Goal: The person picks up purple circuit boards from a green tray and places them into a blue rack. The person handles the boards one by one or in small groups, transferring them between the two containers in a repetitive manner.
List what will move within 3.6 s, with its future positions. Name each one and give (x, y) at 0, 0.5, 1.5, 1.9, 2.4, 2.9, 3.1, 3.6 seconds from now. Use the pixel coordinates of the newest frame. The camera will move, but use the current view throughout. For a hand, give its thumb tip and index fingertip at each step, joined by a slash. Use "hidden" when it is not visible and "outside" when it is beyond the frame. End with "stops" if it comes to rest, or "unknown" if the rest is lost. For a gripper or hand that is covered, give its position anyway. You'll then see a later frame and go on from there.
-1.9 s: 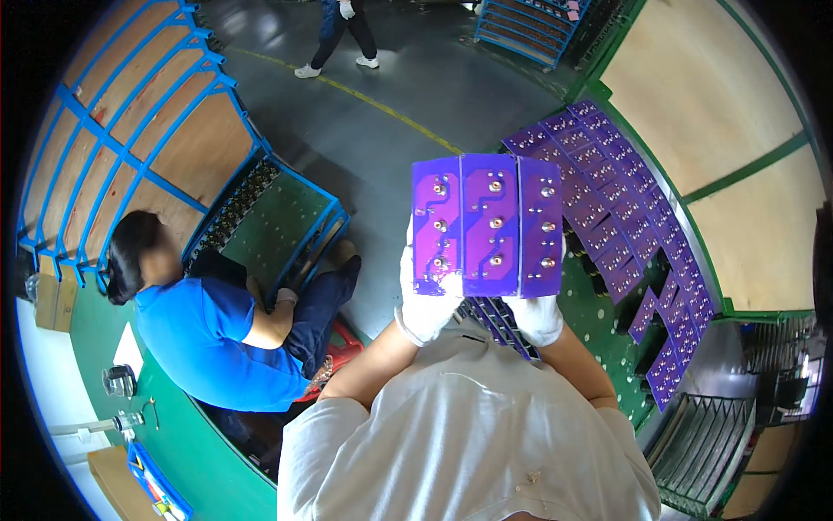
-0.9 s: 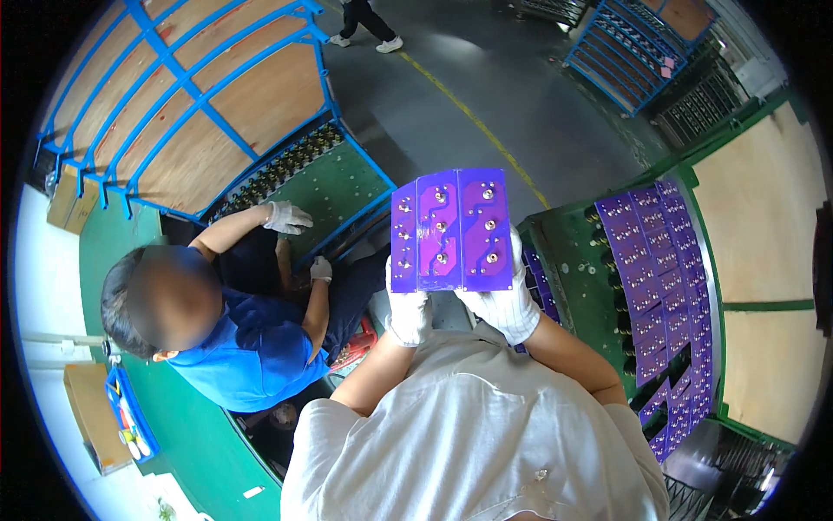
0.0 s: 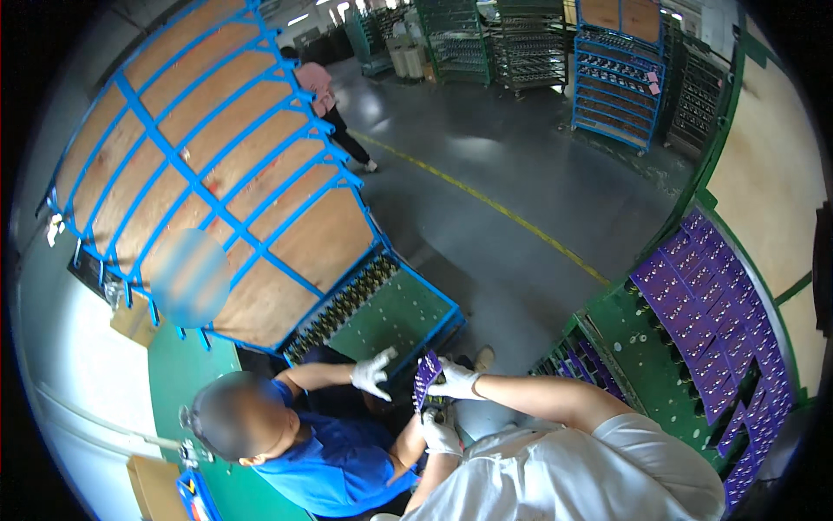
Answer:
group of three purple circuit boards: (428, 382) (402, 349) hidden hidden hidden hidden hidden hidden
group of three purple circuit boards: (741, 477) (741, 477) (741, 477) (743, 478) (729, 504) hidden hidden hidden
left hand: (430, 409)/(431, 396) (398, 359)/(406, 350) (686, 484)/(700, 469) (717, 474)/(725, 455) (694, 500)/(696, 491) (729, 496)/(736, 492) (736, 499)/(743, 488) unknown
right hand: (427, 391)/(426, 363) (423, 389)/(424, 375) (713, 496)/(726, 503) (724, 487)/(734, 491) (709, 510)/(713, 505) (706, 517)/(721, 502) (713, 512)/(728, 494) (721, 511)/(740, 494)

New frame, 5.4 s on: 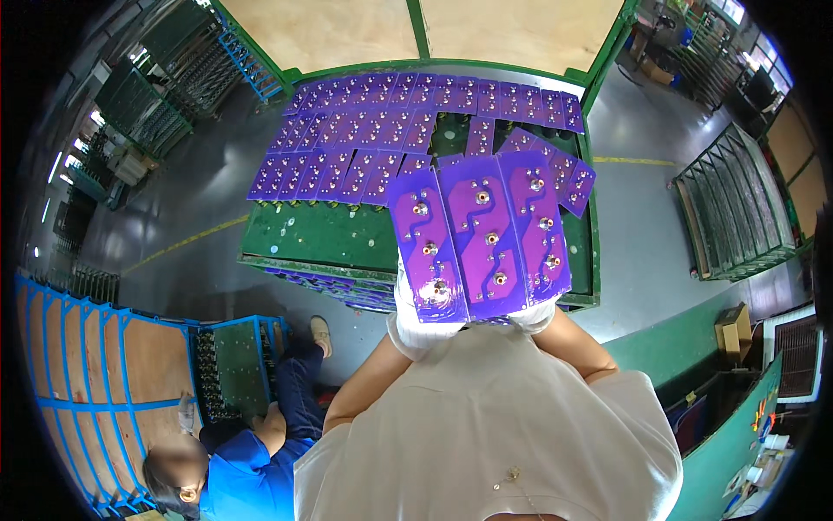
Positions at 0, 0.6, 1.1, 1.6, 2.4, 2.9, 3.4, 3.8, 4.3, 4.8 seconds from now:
group of three purple circuit boards: (479, 238) (460, 237) (401, 233) (289, 258) (225, 349) (240, 368) (226, 379) hidden hidden hidden
left hand: (453, 281)/(457, 236) (441, 285)/(424, 243) (381, 280)/(373, 248) (283, 310)/(280, 280) (241, 372)/(239, 362) (277, 385)/(268, 373) (235, 383)/(239, 379) (243, 323)/(246, 318) (333, 267)/(344, 257) (462, 268)/(461, 243)
right hand: (482, 279)/(506, 218) (482, 291)/(496, 219) (420, 292)/(412, 251) (292, 294)/(280, 282) (223, 355)/(218, 337) (231, 369)/(221, 357) (248, 388)/(249, 380) (270, 305)/(274, 298) (417, 260)/(420, 251) (495, 255)/(504, 239)

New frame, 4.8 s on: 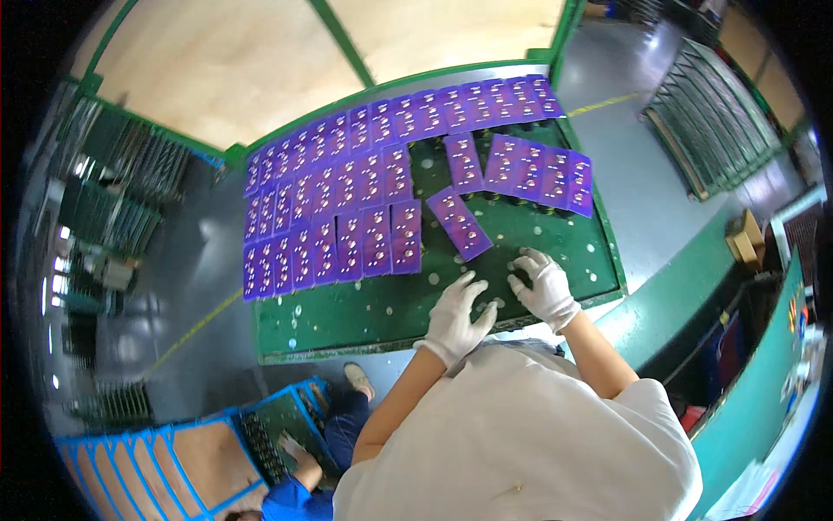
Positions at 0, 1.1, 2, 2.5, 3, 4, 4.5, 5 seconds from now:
group of four purple circuit boards: (391, 240) (397, 238) (402, 238) (436, 286) (457, 298) (376, 282) (319, 333) (286, 374)
left hand: (488, 308)/(480, 284) (371, 278)/(342, 278) (389, 271)/(373, 256) (420, 320)/(417, 305) (439, 335)/(426, 313) (348, 337)/(338, 275) (327, 389)/(276, 345) (284, 413)/(263, 368)
right hand: (515, 281)/(520, 261) (429, 269)/(451, 216) (438, 266)/(448, 221) (487, 296)/(483, 278) (498, 310)/(494, 294) (477, 271)/(459, 220) (413, 264)/(389, 247) (376, 328)/(353, 284)

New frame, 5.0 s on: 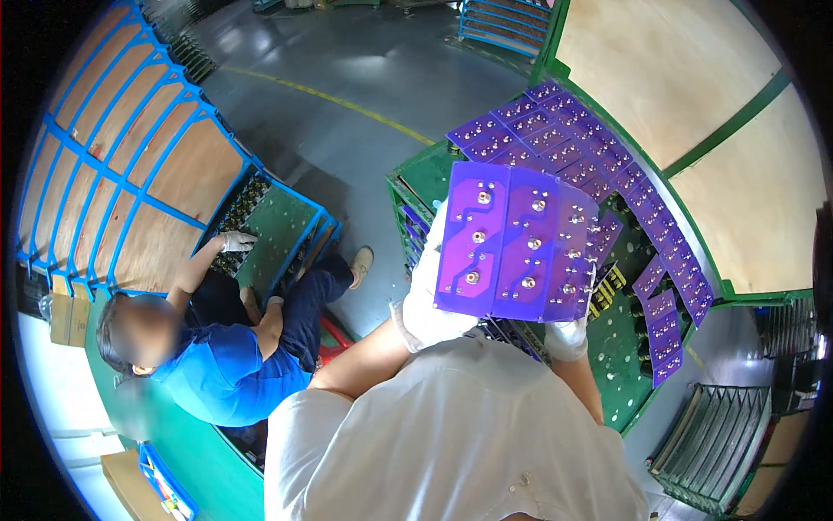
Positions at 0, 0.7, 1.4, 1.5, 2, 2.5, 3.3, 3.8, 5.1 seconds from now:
group of four purple circuit boards: (517, 244) (374, 231) (373, 234) (380, 239) (414, 285) (392, 294) (258, 228) (255, 250) (285, 221)
left hand: (483, 263)/(479, 206) (323, 242)/(347, 214) (332, 263)/(344, 237) (334, 270)/(348, 241) (354, 302)/(356, 274) (364, 317)/(353, 283) (277, 277)/(278, 265) (283, 295)/(284, 288) (468, 185)/(462, 157)
right hand: (559, 295)/(575, 255) (450, 280)/(472, 220) (419, 290)/(435, 220) (425, 295)/(441, 225) (447, 329)/(480, 250) (431, 335)/(436, 255) (290, 239)/(285, 214) (266, 252)/(266, 237) (516, 251)/(553, 245)

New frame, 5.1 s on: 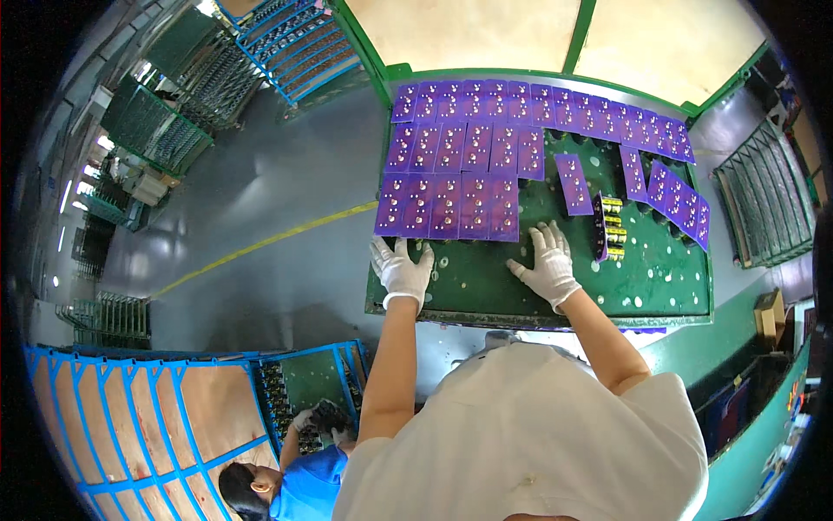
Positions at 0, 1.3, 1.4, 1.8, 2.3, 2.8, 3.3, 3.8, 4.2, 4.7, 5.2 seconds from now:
group of four purple circuit boards: (459, 207) (519, 265) (520, 265) (520, 265) (519, 265) (518, 264) (518, 265) (519, 265) (520, 263) (522, 263) (536, 253)
purple circuit board: (391, 204) (439, 261) stops
left hand: (426, 249)/(397, 231) (476, 318)/(452, 298) (475, 319)/(454, 300) (476, 318)/(456, 301) (480, 314)/(458, 295) (478, 313)/(445, 291) (483, 313)/(463, 289) (482, 314)/(464, 289) (479, 311)/(464, 288) (485, 310)/(460, 283) (495, 302)/(478, 279)
right hand: (513, 264)/(535, 228) (548, 300)/(563, 250) (548, 299)/(563, 250) (548, 299)/(562, 248) (548, 297)/(563, 248) (549, 298)/(568, 247) (550, 299)/(566, 249) (550, 300)/(564, 249) (548, 298)/(562, 249) (547, 300)/(563, 250) (578, 256)/(554, 250)

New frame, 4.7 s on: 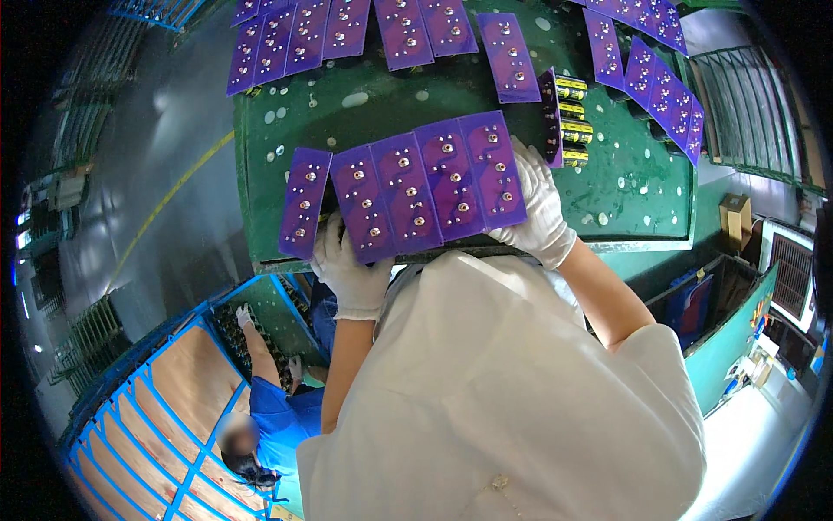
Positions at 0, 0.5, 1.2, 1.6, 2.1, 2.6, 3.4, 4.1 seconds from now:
group of four purple circuit boards: (428, 186) (445, 180) (296, 323) (258, 401) (292, 380) (311, 381) (277, 402) hidden
purple circuit board: (305, 202) (305, 202) (305, 202) (305, 202) (305, 202) (305, 202) (305, 202) (341, 203)
left hand: (394, 240)/(354, 212) (400, 239)/(373, 209) (287, 329)/(285, 299) (301, 386)/(278, 365) (329, 390)/(329, 372) (347, 391)/(339, 380) (288, 299)/(270, 288) (370, 225)/(343, 203)
right hand: (477, 221)/(496, 151) (520, 162)/(482, 155) (369, 355)/(306, 305) (332, 353)/(289, 310) (315, 365)/(301, 355) (317, 382)/(295, 363) (379, 272)/(375, 254) (548, 162)/(566, 102)

